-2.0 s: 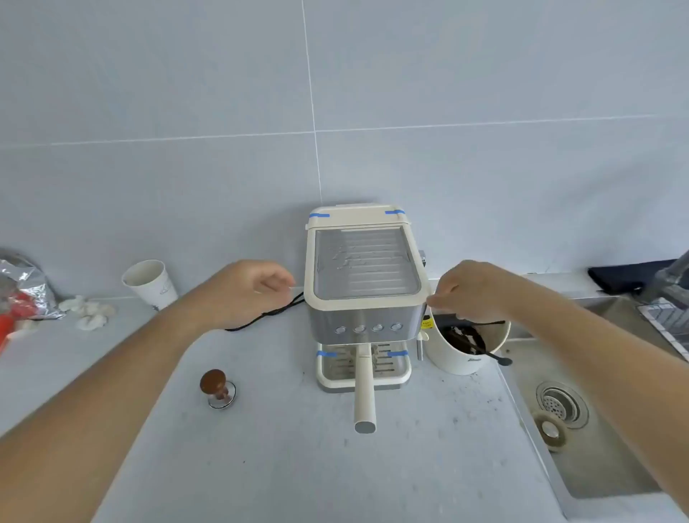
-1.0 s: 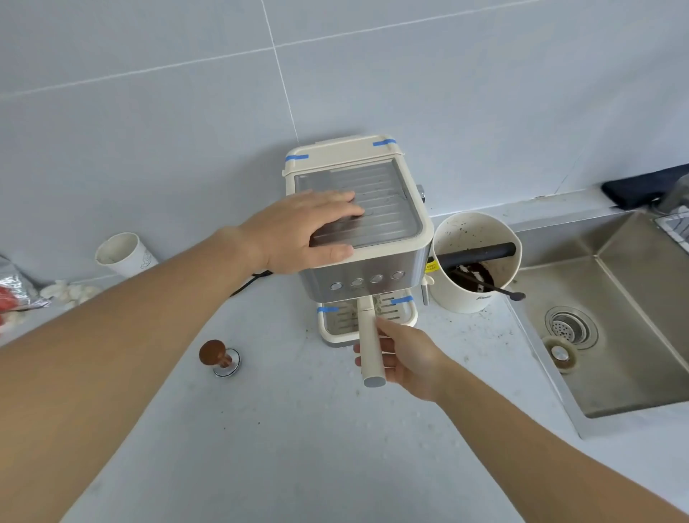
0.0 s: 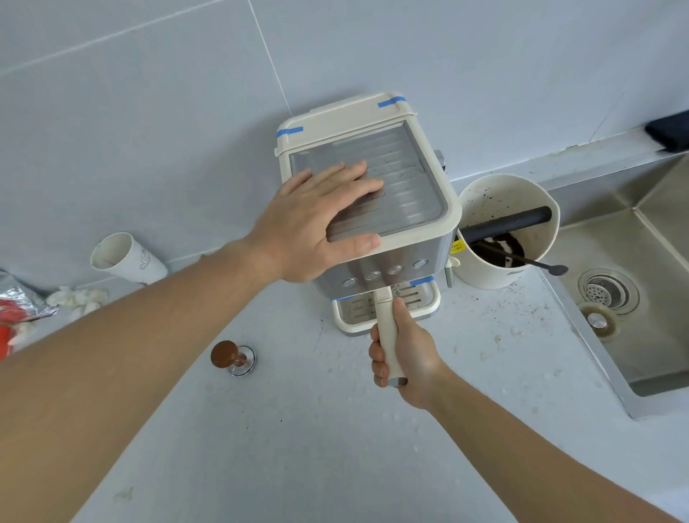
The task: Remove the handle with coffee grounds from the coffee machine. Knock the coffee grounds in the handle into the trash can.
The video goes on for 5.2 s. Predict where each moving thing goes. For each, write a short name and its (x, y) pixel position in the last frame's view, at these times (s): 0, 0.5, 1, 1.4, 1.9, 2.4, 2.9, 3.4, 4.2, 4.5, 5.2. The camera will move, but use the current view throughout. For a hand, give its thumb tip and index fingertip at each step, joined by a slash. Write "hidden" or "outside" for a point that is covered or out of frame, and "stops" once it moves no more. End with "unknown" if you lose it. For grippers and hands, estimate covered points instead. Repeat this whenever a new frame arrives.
portafilter with cream handle: (388, 329) (372, 331) (339, 326) (331, 324) (311, 317) (300, 320) (319, 350) (362, 392) (565, 418) (674, 388) outside
left hand: (376, 235)/(378, 181) (375, 233)/(379, 182) (373, 233)/(378, 182) (371, 231)/(378, 180) (371, 231)/(379, 181) (370, 230)/(378, 181) (371, 231)/(378, 181) (371, 232)/(376, 180) (426, 213)/(433, 182) (544, 279)/(544, 282) (680, 298)/(679, 299)
right hand: (392, 299)/(375, 343) (383, 303)/(358, 340) (358, 304)/(326, 323) (315, 329)/(324, 309) (292, 316)/(309, 298) (276, 323)/(295, 309) (295, 374)/(305, 356) (345, 430)/(350, 400) (535, 471)/(505, 416) (632, 446)/(588, 400) (682, 381)/(652, 348)

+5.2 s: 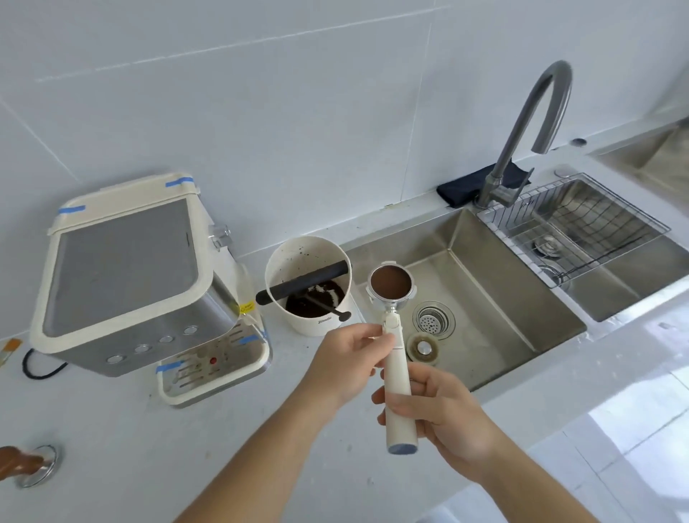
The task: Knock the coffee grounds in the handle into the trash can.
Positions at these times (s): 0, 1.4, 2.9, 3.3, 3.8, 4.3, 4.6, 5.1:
portafilter with cream handle: (395, 354) (522, 250) (435, 254) (398, 259) (377, 249) (364, 253) (358, 256) (349, 260)
left hand: (392, 335)/(398, 335) (515, 242)/(514, 237) (422, 247)/(426, 245) (385, 251)/(389, 247) (308, 312)/(314, 312) (305, 315)/(304, 317) stops
right hand: (385, 406)/(375, 380) (550, 280)/(523, 269) (467, 280)/(436, 278) (427, 289)/(393, 285) (404, 284)/(376, 273) (395, 288)/(371, 275) (390, 293)/(370, 276) (375, 288)/(366, 263)

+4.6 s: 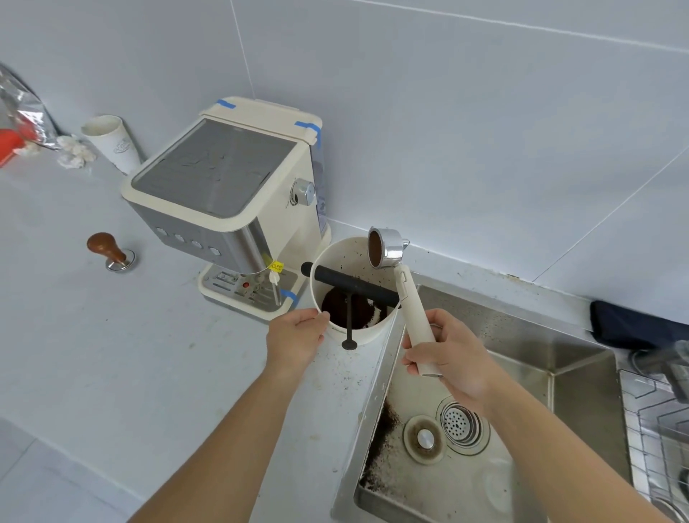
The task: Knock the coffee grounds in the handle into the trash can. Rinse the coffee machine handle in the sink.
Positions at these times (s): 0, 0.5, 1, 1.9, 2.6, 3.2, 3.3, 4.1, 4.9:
portafilter with cream handle: (408, 300) (401, 296) (396, 295) (395, 291) (399, 293) (429, 301) (439, 306) (563, 407) (658, 464)
left hand: (326, 311)/(322, 309) (327, 311)/(323, 310) (327, 312)/(324, 309) (328, 311)/(323, 307) (326, 311)/(320, 307) (321, 309)/(324, 305) (331, 310)/(336, 308) (559, 364)/(568, 379) (652, 445)/(671, 456)
right hand: (404, 362)/(406, 328) (404, 343)/(415, 313) (402, 324)/(408, 313) (399, 324)/(407, 312) (402, 323)/(408, 313) (432, 320)/(417, 321) (445, 325)/(420, 326) (578, 432)/(525, 432) (676, 521)/(628, 486)

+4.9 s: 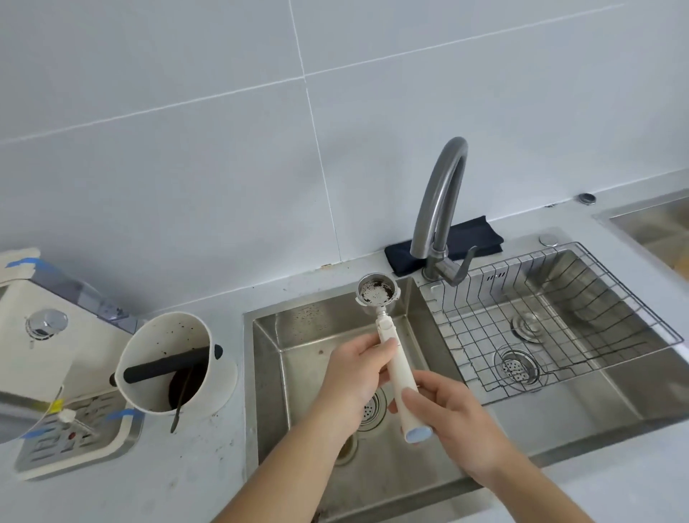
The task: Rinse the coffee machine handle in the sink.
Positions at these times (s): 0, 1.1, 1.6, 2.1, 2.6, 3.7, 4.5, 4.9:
portafilter with cream handle: (394, 354) (404, 343) (403, 350) (403, 349) (403, 344) (398, 360) (398, 347) (406, 348)
left hand: (396, 341)/(404, 342) (406, 341)/(416, 329) (406, 347)/(412, 333) (406, 347)/(413, 332) (408, 343)/(415, 328) (405, 349)/(410, 342) (400, 345)/(409, 326) (409, 339)/(419, 336)
right hand: (402, 387)/(383, 383) (467, 247)/(468, 247) (472, 251)/(471, 252) (473, 254)/(473, 255) stops

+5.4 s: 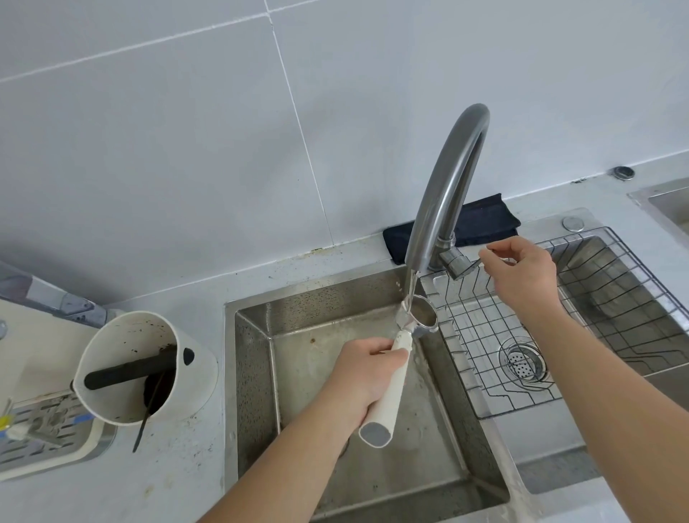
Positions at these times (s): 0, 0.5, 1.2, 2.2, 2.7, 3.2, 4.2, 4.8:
portafilter with cream handle: (396, 367) (374, 376) (380, 354) (386, 359) (404, 323) (413, 321) (378, 374) (364, 363)
left hand: (406, 354)/(411, 346) (384, 366)/(395, 345) (386, 353)/(392, 327) (390, 345)/(401, 341) (408, 310)/(420, 310) (415, 301)/(426, 305) (390, 359)/(404, 347) (373, 356)/(381, 327)

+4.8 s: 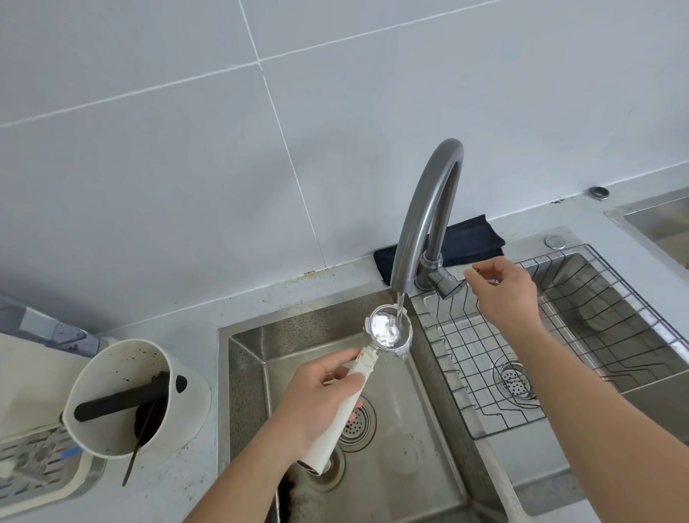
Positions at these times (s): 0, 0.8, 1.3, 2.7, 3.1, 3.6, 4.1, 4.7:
portafilter with cream handle: (355, 385) (371, 387) (372, 397) (340, 380) (315, 370) (308, 378) (305, 381) (309, 393)
left hand: (365, 378)/(371, 349) (379, 370)/(388, 367) (385, 389)/(393, 363) (351, 373)/(357, 342) (324, 377)/(335, 346) (310, 391)/(320, 358) (307, 392)/(318, 358) (312, 402)/(321, 367)

